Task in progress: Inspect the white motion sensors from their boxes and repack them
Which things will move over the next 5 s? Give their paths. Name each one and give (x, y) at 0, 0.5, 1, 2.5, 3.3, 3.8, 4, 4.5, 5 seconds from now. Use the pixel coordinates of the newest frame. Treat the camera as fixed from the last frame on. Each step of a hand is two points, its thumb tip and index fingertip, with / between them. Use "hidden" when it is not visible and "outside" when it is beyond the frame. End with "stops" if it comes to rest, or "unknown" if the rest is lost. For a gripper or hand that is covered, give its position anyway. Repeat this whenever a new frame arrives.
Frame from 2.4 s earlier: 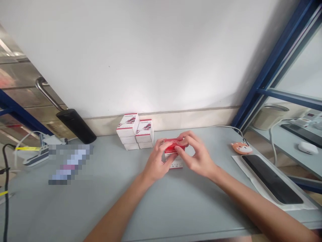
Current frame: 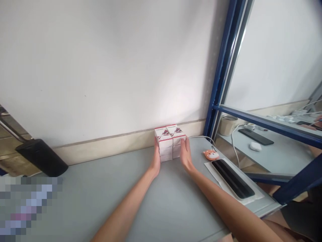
red and white sensor box: (164, 136) (170, 133) (170, 134) (169, 133) (169, 133) (168, 132) (168, 135) (142, 159) (140, 166)
stack of red and white boxes: (172, 151) (177, 149) (177, 148) (178, 147) (178, 148) (172, 148) stops
right hand: (183, 139)/(181, 132) (189, 137)/(186, 131) (187, 136)/(185, 131) (187, 136)/(187, 131) (187, 137)/(188, 131) (172, 147)/(169, 134) (171, 146)/(167, 137) (155, 170)/(153, 163) (143, 169)/(143, 159)

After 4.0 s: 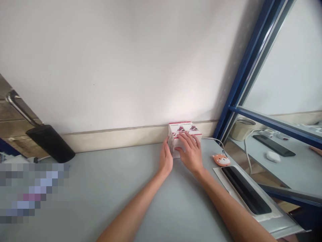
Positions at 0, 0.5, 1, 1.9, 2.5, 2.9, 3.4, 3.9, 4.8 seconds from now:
red and white sensor box: (177, 133) (149, 156) (146, 163) (146, 159) (145, 163) (143, 161) (147, 157) (145, 158) (147, 160)
small white printed packet: hidden hidden hidden hidden (146, 167) (148, 164) (175, 141) (176, 139) (175, 137)
left hand: (166, 143)/(169, 137) (143, 156)/(154, 152) (145, 173)/(144, 155) (138, 168)/(148, 159) (139, 169)/(144, 157) (139, 169)/(144, 154) (140, 167)/(139, 150) (139, 166)/(138, 149) (139, 167)/(143, 152)
right hand: (180, 146)/(177, 135) (161, 169)/(161, 161) (149, 167)/(149, 155) (160, 166)/(151, 161) (153, 169)/(150, 164) (149, 171)/(152, 166) (174, 146)/(174, 145) (175, 146)/(175, 137) (152, 174)/(148, 171)

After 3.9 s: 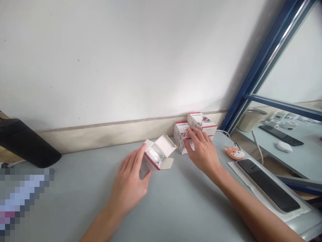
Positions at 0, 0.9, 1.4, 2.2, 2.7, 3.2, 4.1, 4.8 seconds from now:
red and white sensor box: (154, 155) (156, 158) (157, 159) (157, 161) (157, 163) (155, 168) (153, 161) (149, 168)
white motion sensor: hidden hidden hidden hidden hidden hidden (167, 151) (166, 163)
clear plastic bag: hidden hidden hidden hidden hidden hidden (177, 161) (170, 174)
left hand: (147, 166)/(145, 145) (147, 167)/(153, 149) (147, 167)/(153, 148) (147, 168)/(154, 149) (148, 169)/(159, 156) (147, 179)/(160, 163) (154, 170)/(154, 149) (149, 174)/(156, 159)
right hand: (187, 139)/(186, 129) (165, 175)/(161, 172) (171, 175)/(170, 174) (193, 136)/(192, 137) (170, 162)/(168, 163) (172, 165)/(169, 168) (179, 151)/(177, 154) (166, 158)/(164, 160)

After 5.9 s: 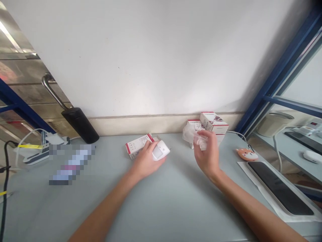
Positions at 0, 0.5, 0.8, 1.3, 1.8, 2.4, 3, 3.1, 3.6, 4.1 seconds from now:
white motion sensor: (160, 151) (171, 159) (173, 162) (178, 169) (173, 171) (172, 171) (173, 171) (172, 170) (169, 164) (145, 140)
clear plastic bag: (194, 137) (178, 144) (178, 144) (178, 144) (178, 144) (178, 144) (178, 144) (178, 144) (178, 144) (174, 148)
left hand: (164, 157)/(160, 143) (174, 162)/(174, 146) (171, 154)/(182, 153) (171, 161)/(186, 163) (169, 162)/(182, 167) (168, 163)/(181, 166) (169, 164)/(183, 163) (167, 162)/(182, 161) (163, 156)/(177, 159) (139, 141)/(149, 135)
right hand: (193, 141)/(194, 134) (181, 143)/(176, 141) (183, 142)/(178, 149) (218, 118)/(213, 123) (235, 114)/(229, 119) (234, 115)/(229, 124) (247, 114)/(244, 126) (241, 116)/(239, 128) (185, 149)/(189, 157) (179, 154)/(175, 153)

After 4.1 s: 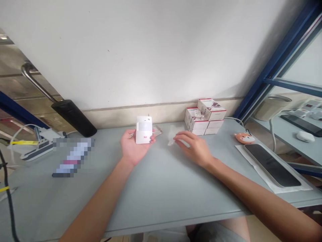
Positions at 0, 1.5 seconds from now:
white motion sensor: (144, 130) (166, 146)
left hand: (138, 130)/(147, 124) (161, 140)/(171, 138)

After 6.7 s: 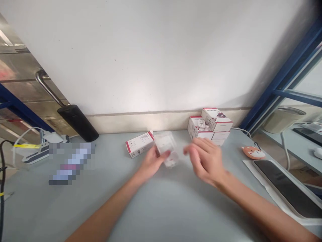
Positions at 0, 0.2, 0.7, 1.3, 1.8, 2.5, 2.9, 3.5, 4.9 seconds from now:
red and white sensor box: (140, 144) (140, 144) (140, 144) (140, 144) (140, 144) (140, 144) (140, 144) (140, 144) (152, 142)
white motion sensor: (167, 149) (161, 147) (161, 148) (166, 149) (173, 151) (172, 155) (173, 148) (165, 151) (182, 135)
clear plastic bag: (166, 148) (162, 147) (163, 149) (167, 149) (173, 150) (172, 155) (172, 148) (165, 150) (181, 133)
left hand: (169, 151)/(168, 146) (161, 143)/(165, 140) (161, 144)/(161, 138) (168, 149)/(162, 136) (165, 158)/(170, 148) (165, 146)/(165, 158) (159, 144)/(166, 146) (163, 144)/(165, 159) (150, 150)/(152, 137)
right hand: (183, 147)/(180, 145) (176, 151)/(173, 152) (184, 148)/(180, 149) (180, 150)/(181, 148) (186, 144)/(189, 151) (184, 144)/(185, 152) (186, 145)/(186, 149) (182, 150)/(182, 155) (186, 146)/(188, 135)

